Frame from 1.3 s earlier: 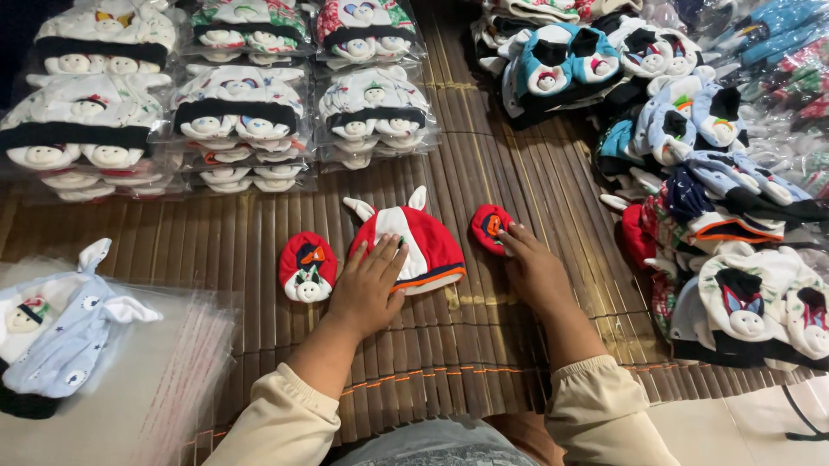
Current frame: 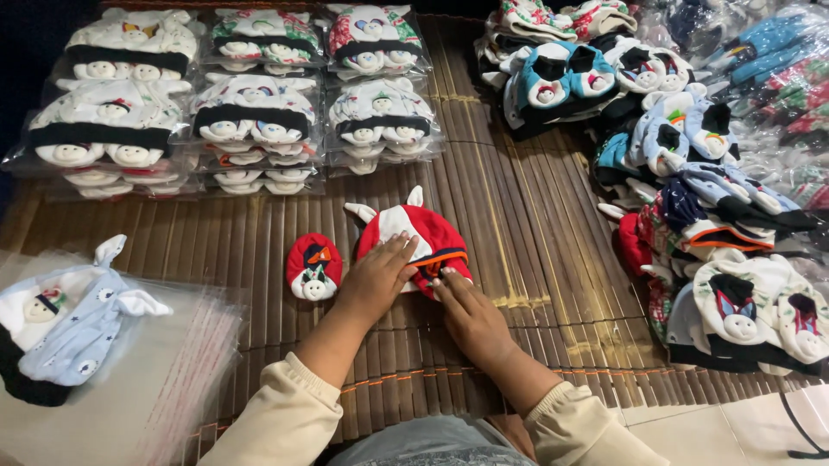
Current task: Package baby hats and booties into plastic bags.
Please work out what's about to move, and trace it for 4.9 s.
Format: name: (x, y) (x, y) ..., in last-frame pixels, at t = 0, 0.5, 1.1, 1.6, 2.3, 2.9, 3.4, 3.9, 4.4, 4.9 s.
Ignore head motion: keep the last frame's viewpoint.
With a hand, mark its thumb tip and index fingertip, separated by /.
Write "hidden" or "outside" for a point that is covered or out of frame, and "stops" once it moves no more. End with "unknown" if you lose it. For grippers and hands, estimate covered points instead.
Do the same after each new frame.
red baby bootie: (313, 267) (313, 267) (313, 267) (313, 267) (313, 267) (313, 267) (309, 256) (345, 232) (452, 222) (400, 264)
left hand: (417, 268)/(420, 237) (425, 278)/(429, 246) (408, 278)/(420, 251) (399, 279)/(407, 247) (389, 281)/(395, 247) (402, 283)/(393, 250) (404, 286)/(396, 248) (400, 291)/(388, 288) (396, 284)/(387, 250) (378, 287)/(372, 278)
right hand: (448, 303)/(434, 282) (443, 285)/(434, 266) (433, 291)/(437, 242) (435, 309)/(438, 247) (415, 290)/(421, 246) (396, 255)/(402, 222) (306, 299)/(302, 255) (356, 223)/(354, 210) (461, 220)/(468, 197) (400, 299)/(383, 275)

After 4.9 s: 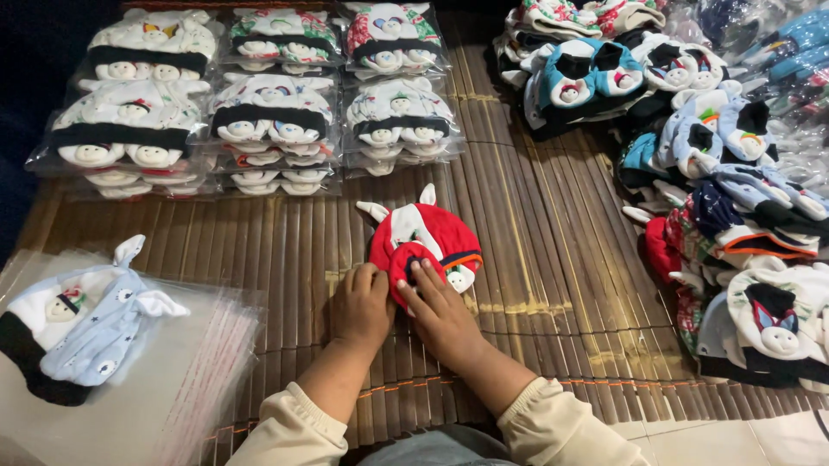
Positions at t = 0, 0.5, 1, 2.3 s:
red and white baby hat with ears: (426, 239) (425, 240) (418, 235) (409, 235)
red baby bootie: (459, 276) (459, 276) (459, 276) (433, 278)
left hand: (391, 291)/(385, 283) (377, 272)/(379, 269) (374, 259)/(371, 264) (383, 279)/(388, 260)
right hand: (412, 304)/(396, 281) (400, 305)/(389, 277) (400, 307)/(384, 279) (441, 290)/(436, 267)

